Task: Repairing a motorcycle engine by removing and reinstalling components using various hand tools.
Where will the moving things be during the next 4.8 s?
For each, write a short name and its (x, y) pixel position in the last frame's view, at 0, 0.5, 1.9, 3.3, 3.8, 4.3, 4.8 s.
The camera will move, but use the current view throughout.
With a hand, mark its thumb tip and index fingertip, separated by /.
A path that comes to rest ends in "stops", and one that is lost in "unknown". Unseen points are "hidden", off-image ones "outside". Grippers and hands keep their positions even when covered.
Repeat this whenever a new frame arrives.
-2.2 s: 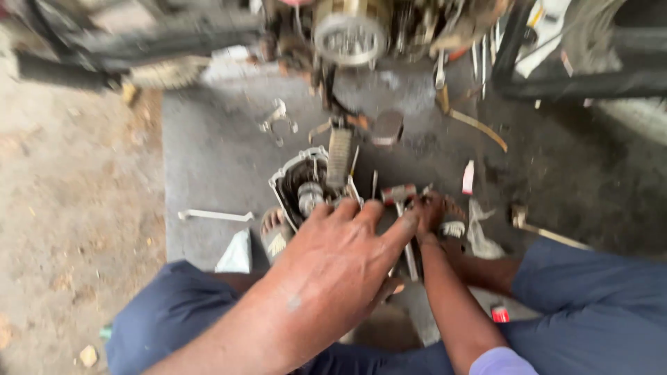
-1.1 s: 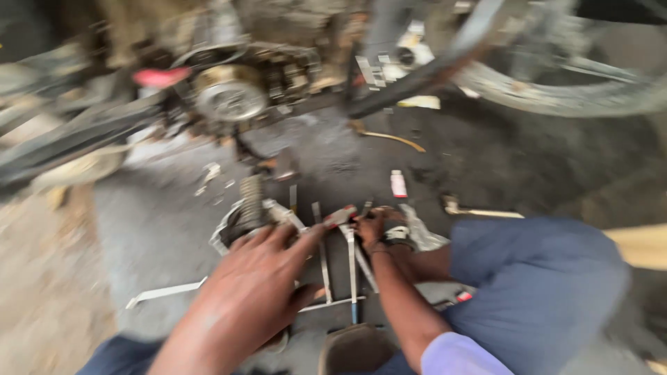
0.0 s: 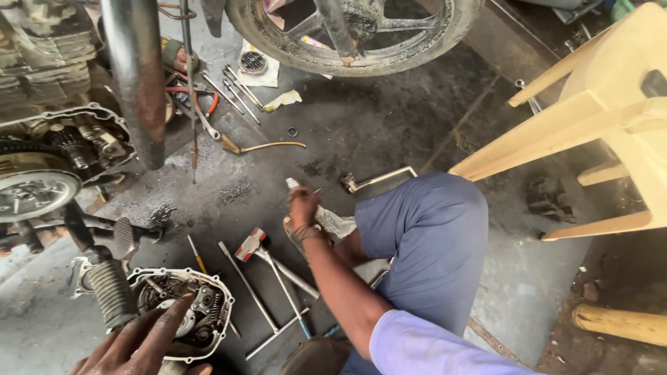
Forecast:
steel punch rod: hidden hidden hidden (380, 147) (340, 162) (285, 182) (204, 211)
small dark metal bit: (313, 194) (302, 207) stops
left hand: (210, 361)/(185, 293) (214, 348)/(194, 262) (209, 305)/(189, 245) (207, 345)/(189, 273) (191, 359)/(164, 288) (211, 349)/(190, 280) (96, 323)/(29, 273)
right hand: (295, 191)/(292, 192) (260, 196)/(222, 211) (448, 149)/(439, 151) (413, 161)/(410, 158) (324, 200)/(329, 192) (336, 197)/(331, 188) (94, 303)/(32, 297)

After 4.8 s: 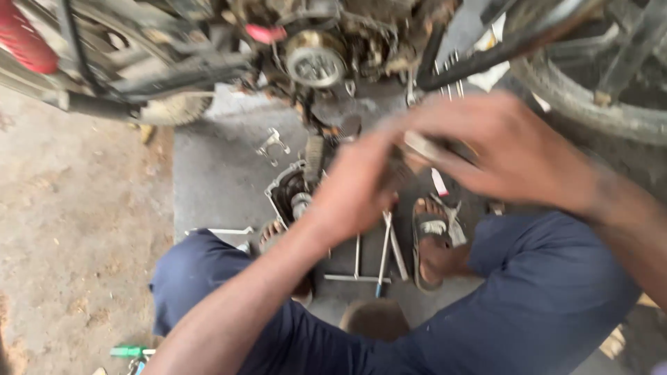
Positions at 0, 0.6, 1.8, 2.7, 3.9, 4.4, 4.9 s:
red-marked steel club hammer: (388, 202) (388, 202) (388, 202) (379, 201) (395, 125) (450, 148) (387, 96)
steel punch rod: (432, 152) (250, 78) hidden (374, 86) (368, 92) (373, 90) (368, 93)
left hand: (399, 174)/(403, 116) (257, 72)/(251, 65) (325, 92)/(329, 67) (334, 92)/(337, 65) (330, 95)/(337, 70) (329, 94)/(338, 69) (328, 94)/(331, 71)
right hand: (422, 161)/(403, 132) (375, 215)/(379, 214) (381, 234)/(394, 224) (391, 218)/(393, 224) (381, 156)/(384, 150) (407, 136)/(411, 138) (378, 136)/(384, 130)

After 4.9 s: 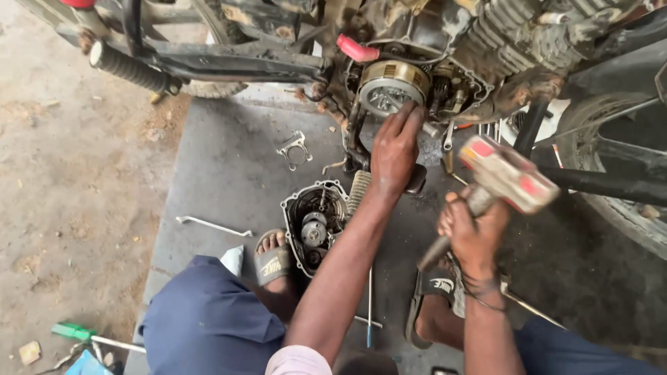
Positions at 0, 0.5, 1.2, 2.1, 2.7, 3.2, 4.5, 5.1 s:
red-marked steel club hammer: (508, 174) (639, 305) (505, 164) (517, 145) (492, 125) (646, 157) (571, 129) (542, 139)
steel punch rod: (428, 128) (428, 115) (431, 117) (438, 110) (430, 110) hidden (449, 110) (433, 97)
left hand: (407, 127)/(423, 106) (403, 118)/(421, 96) (407, 118)/(422, 95) (413, 120)/(423, 92) (413, 116)/(421, 91) (415, 118)/(424, 90) (426, 112)/(432, 90) (414, 103)/(423, 84)
right hand: (454, 195)/(465, 192) (612, 285)/(602, 284) (450, 199)/(459, 200) (458, 191)/(465, 184) (445, 176)/(456, 161) (543, 179)/(551, 165) (503, 186)/(523, 165) (467, 188)/(485, 169)

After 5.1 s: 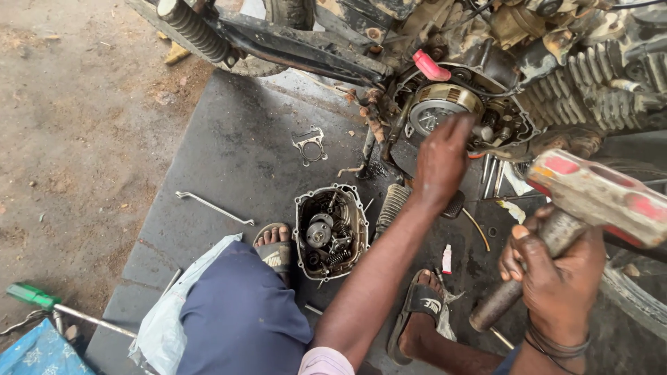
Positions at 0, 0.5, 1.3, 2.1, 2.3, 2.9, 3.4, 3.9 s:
red-marked steel club hammer: (601, 198) (611, 196) (601, 195) (511, 141) outside (592, 182) (582, 200) (543, 192)
steel punch rod: (482, 132) (403, 109) (420, 108) (460, 128) (470, 132) (462, 135) (475, 145) (483, 159)
left hand: (461, 133)/(476, 118) (426, 111)/(432, 107) (440, 111)/(444, 107) (450, 128)/(468, 115) (454, 129)/(470, 113) (458, 160)/(484, 144) (467, 157)/(490, 136) (458, 154)/(485, 140)
right hand: (522, 229)/(545, 215) (532, 228)/(556, 213) (525, 230)/(548, 213) (486, 187)/(516, 154) (601, 246)/(595, 237) (522, 213)/(542, 202) (519, 232)/(537, 220) (495, 213)/(508, 206)

